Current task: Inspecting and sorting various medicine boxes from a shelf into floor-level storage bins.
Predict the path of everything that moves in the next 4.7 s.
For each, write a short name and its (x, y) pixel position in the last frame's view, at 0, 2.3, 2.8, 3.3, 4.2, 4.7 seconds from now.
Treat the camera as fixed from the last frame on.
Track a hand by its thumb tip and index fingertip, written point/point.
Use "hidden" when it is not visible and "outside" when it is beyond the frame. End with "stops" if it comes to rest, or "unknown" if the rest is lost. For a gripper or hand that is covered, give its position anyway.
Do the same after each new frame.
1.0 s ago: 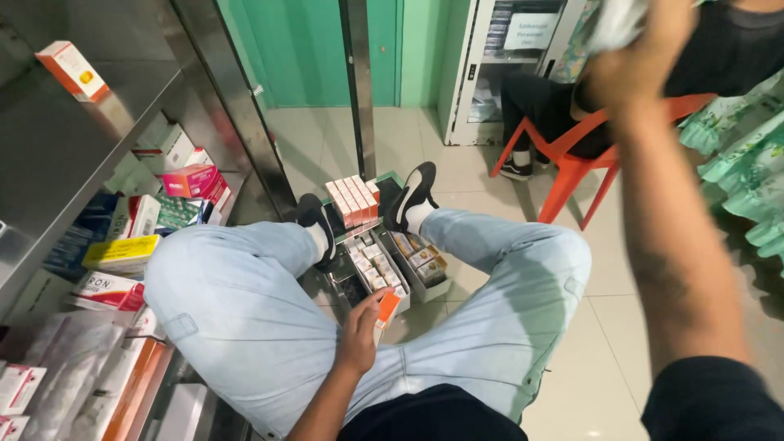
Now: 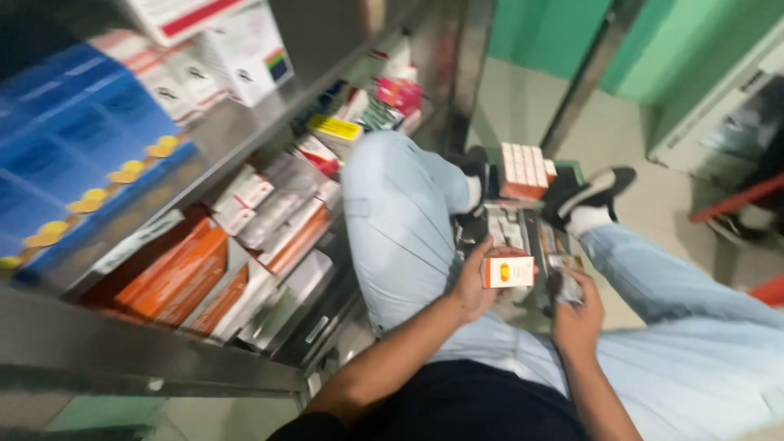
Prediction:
orange and white medicine box: (508, 272) outside hidden hidden hidden hidden
orange and white medicine box: (549, 170) (549, 170) (549, 170) (549, 170) (559, 166) (515, 257)
crumpled gray cloth: (567, 285) hidden (670, 219) (635, 227) (620, 211) (541, 294)
left hand: (493, 235)/(527, 252) (370, 6)/outside unknown

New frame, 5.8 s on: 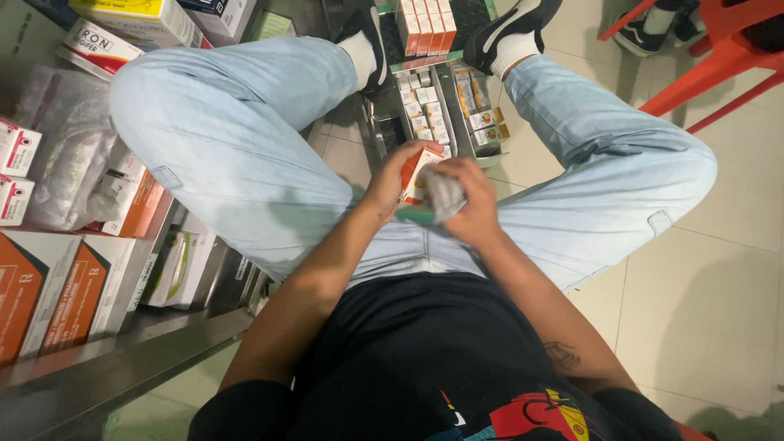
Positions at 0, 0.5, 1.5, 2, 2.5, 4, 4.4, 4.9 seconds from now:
orange and white medicine box: (418, 174) (422, 179) (421, 180) (422, 181) (421, 179) (433, 162) (433, 163) (425, 170)
crumpled gray cloth: (443, 194) (448, 191) (461, 181) (454, 189) (447, 201) (472, 177) (469, 174) (463, 182)
left hand: (417, 146)/(439, 144) (426, 146)/(446, 147) (430, 149)/(445, 148) (431, 147)/(448, 146) (431, 147)/(449, 145) (443, 174)/(449, 144) (436, 171)/(448, 146) (431, 180)/(442, 151)
right hand: (429, 188)/(430, 167) (430, 187)/(437, 166) (442, 177)/(453, 157) (430, 189)/(442, 166) (427, 196)/(431, 173) (452, 172)/(464, 153) (451, 170)/(463, 151) (435, 182)/(450, 151)

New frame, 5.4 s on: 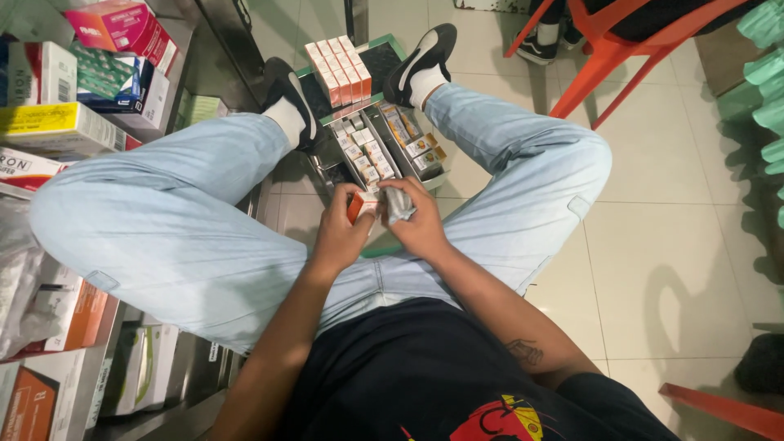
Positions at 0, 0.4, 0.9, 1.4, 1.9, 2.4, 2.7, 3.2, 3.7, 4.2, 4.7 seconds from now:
orange and white medicine box: (361, 206) (361, 203) (364, 204) (370, 206) (369, 201) (365, 198) (364, 199) (373, 206) (380, 213) (374, 214) (374, 208)
crumpled gray cloth: (399, 203) (398, 200) (398, 204) (404, 201) (407, 201) (401, 210) (401, 212) (405, 212) (402, 225) (399, 220) (400, 216)
left hand: (369, 214)/(362, 192) (371, 206)/(364, 195) (369, 210)/(364, 194) (376, 213)/(372, 195) (372, 207)/(370, 193) (368, 204)/(369, 187) (367, 206)/(366, 186) (381, 215)/(378, 193) (382, 222)/(385, 202) stops
right hand: (380, 212)/(379, 186) (379, 205)/(379, 184) (377, 210)/(379, 189) (395, 203)/(393, 181) (390, 203)/(391, 190) (383, 211)/(383, 193) (381, 212)/(382, 194) (382, 222)/(390, 198) (378, 228)/(396, 213) (383, 231)/(392, 202) (383, 226)/(389, 196)

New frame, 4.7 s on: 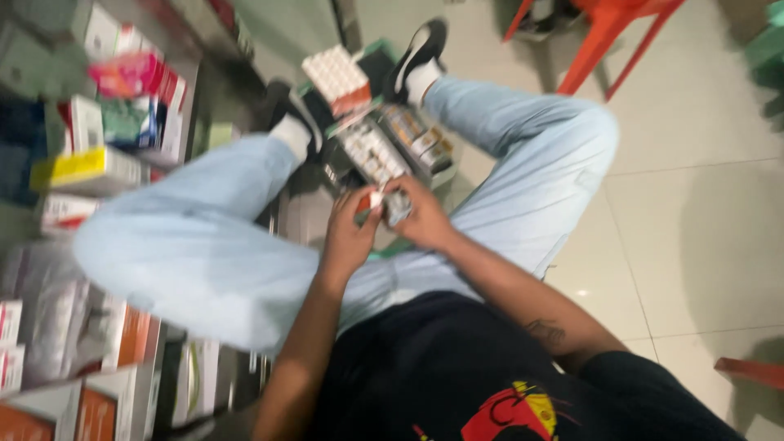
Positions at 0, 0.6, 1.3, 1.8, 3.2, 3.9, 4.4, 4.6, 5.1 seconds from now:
orange and white medicine box: (369, 202) (367, 199) (362, 199) (363, 201) (362, 204) (356, 204) (345, 201) (350, 209) (352, 210)
crumpled gray cloth: (397, 206) (398, 205) (398, 202) (398, 203) (390, 212) (392, 210) (378, 221) stops
left hand: (380, 209)/(377, 188) (375, 206)/(371, 187) (374, 206)/(364, 183) (374, 207)/(368, 187) (354, 199)/(360, 182) (363, 200)/(358, 181) (364, 198)/(337, 180) (361, 195)/(341, 184) (361, 196)/(345, 185)
right hand: (382, 219)/(383, 188) (378, 209)/(383, 188) (374, 209)/(377, 188) (372, 209)/(375, 189) (372, 219)/(365, 188) (369, 214)/(366, 182) (381, 231)/(365, 204) stops

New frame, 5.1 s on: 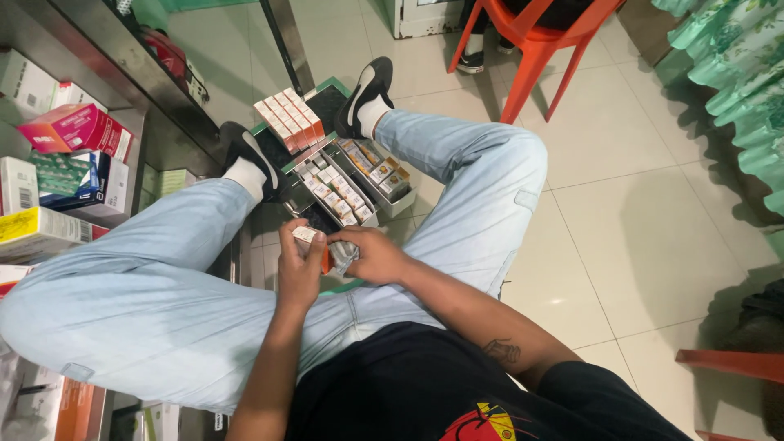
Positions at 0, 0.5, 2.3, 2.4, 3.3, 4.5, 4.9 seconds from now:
orange and white medicine box: (312, 246) (307, 247) (301, 252) (300, 253) (299, 256) (307, 253) (307, 254)
crumpled gray cloth: (343, 255) (350, 239) (740, 167) (689, 176) (329, 243) (327, 256) (326, 249)
left hand: (321, 232)/(304, 222) (327, 235)/(296, 224) (317, 239)/(297, 230) (316, 241)/(294, 229) (290, 240)/(297, 230) (297, 233)/(310, 223) (297, 227)/(315, 220)
right hand: (339, 265)/(325, 242) (348, 254)/(333, 217) (766, 120)/(760, 100) unknown

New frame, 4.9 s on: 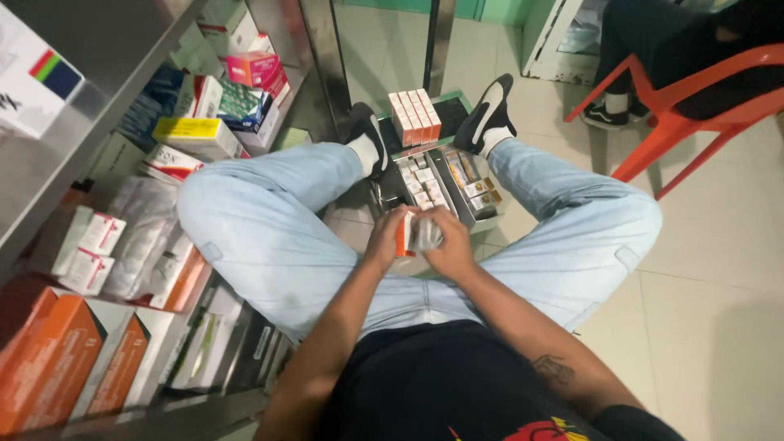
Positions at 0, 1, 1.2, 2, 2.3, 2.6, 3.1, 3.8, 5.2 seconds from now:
orange and white medicine box: (404, 234) (408, 234) (409, 238) (409, 239) (408, 233) (408, 239) (409, 237) (406, 251) (410, 228)
crumpled gray cloth: (426, 234) (425, 245) (431, 226) (428, 234) (423, 257) (426, 252) (419, 275) (424, 257) (444, 218)
right hand: (413, 238)/(413, 222) (416, 248)/(414, 230) (424, 236)/(422, 215) (422, 246)/(420, 223) (401, 259)/(407, 240) (406, 248)/(412, 235) (396, 268)/(400, 251) (407, 252)/(411, 238) (434, 219)/(434, 210)

